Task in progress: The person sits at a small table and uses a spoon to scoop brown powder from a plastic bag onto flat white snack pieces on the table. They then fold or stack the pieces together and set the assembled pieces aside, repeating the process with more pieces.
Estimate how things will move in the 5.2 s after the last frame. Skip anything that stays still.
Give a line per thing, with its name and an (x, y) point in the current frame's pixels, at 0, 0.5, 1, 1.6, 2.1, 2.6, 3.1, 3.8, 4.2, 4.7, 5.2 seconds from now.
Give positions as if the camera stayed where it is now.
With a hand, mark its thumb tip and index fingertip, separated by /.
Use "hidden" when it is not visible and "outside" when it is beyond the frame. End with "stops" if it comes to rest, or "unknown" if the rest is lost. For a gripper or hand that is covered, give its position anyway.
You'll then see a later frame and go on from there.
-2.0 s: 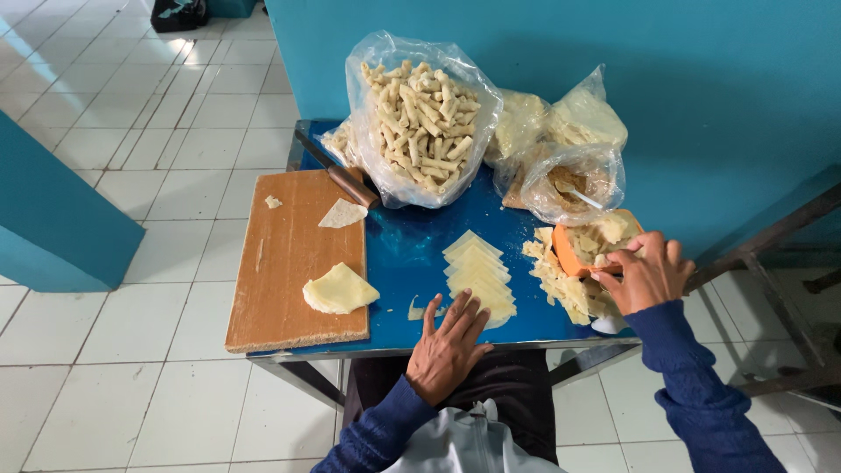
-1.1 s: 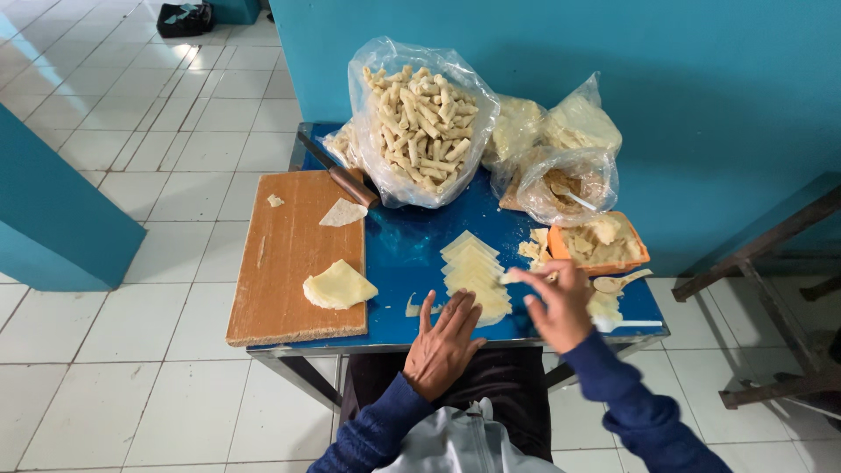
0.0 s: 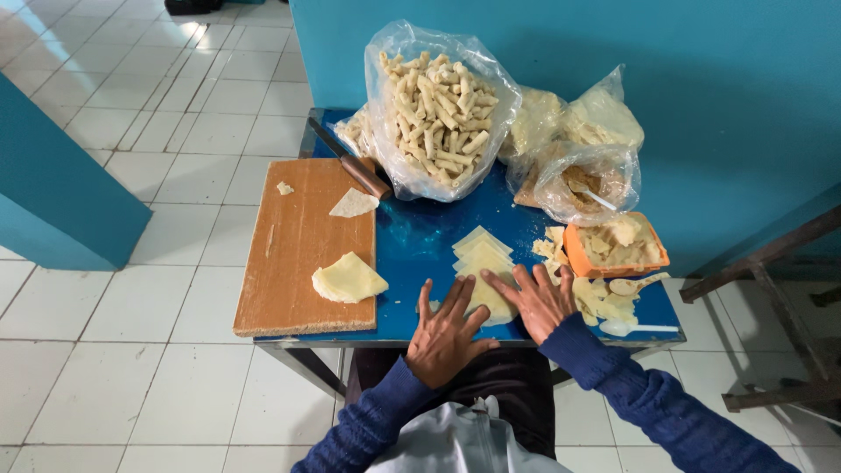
left hand: (494, 345)/(480, 316) (493, 332)/(476, 290) (488, 314)/(469, 270) (491, 310)/(471, 277) (493, 308)/(470, 275) (494, 310)/(471, 277) (493, 309)/(471, 277) (486, 307)/(468, 274) (487, 308)/(469, 273) (488, 309)/(469, 273) (478, 306)/(467, 273)
right hand: (529, 292)/(484, 270) (526, 279)/(481, 255) (532, 280)/(483, 263) (526, 266)/(480, 236) (515, 241)/(474, 217) (513, 244)/(466, 221) (502, 249)/(462, 230) (510, 261)/(473, 241) (503, 230)/(473, 212) (515, 248)/(490, 241) (640, 291)/(612, 261)

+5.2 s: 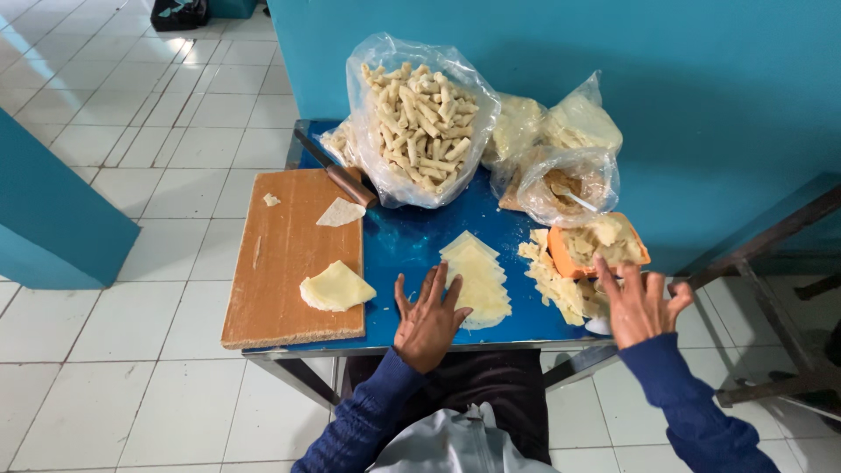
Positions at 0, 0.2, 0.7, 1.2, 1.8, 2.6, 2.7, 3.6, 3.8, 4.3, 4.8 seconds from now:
white plastic spoon: (582, 202) (582, 202) (576, 200) (577, 205) (581, 203) (568, 235) (530, 275) (496, 311) (560, 242) (579, 209) (579, 209)
left hand: (468, 310)/(457, 278) (467, 308)/(457, 277) (461, 321)/(441, 310) (457, 317)/(451, 317) (458, 316)/(454, 313) (454, 325)/(451, 317) (454, 323)/(451, 314) (453, 320)/(450, 310) (455, 319)/(452, 310) stops
right hand: (627, 290)/(598, 261) (630, 297)/(599, 272) (575, 197)/(589, 190) (579, 194)/(580, 191) (584, 193)/(580, 191) (591, 244)/(579, 233) (560, 280)/(549, 273) (544, 312)/(521, 304) (586, 259)/(575, 250) (519, 306)/(517, 297) (507, 316)/(511, 309)

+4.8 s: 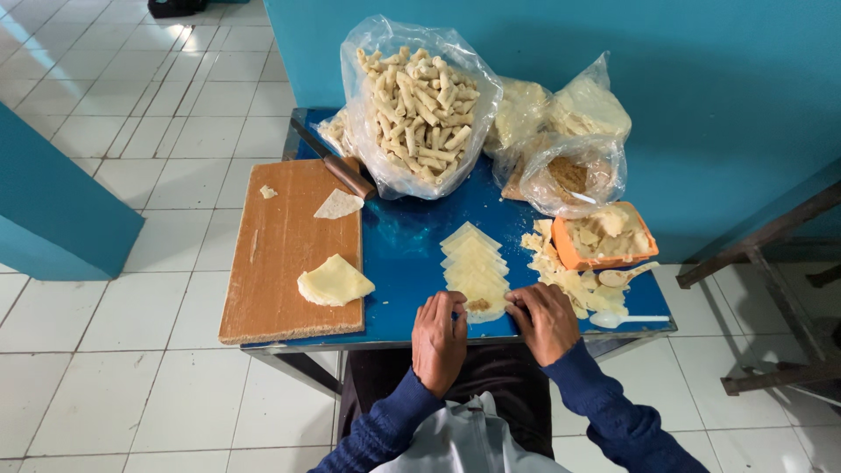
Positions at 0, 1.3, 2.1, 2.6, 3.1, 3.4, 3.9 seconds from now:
thin pale pastry wrapper: (480, 304) (480, 293) (479, 294) (478, 292) (471, 291) (470, 276) (486, 227)
left hand: (462, 314)/(459, 305) (474, 296)/(472, 298) (478, 303)/(474, 298) (476, 297)/(472, 291) (472, 310)/(465, 293) (479, 331)/(475, 299) (490, 336)/(487, 297)
right hand: (511, 307)/(514, 300) (493, 294)/(493, 290) (486, 303)/(489, 294) (486, 297)/(487, 291) (502, 298)/(478, 275) (498, 272)/(464, 245) (479, 237)/(484, 197)

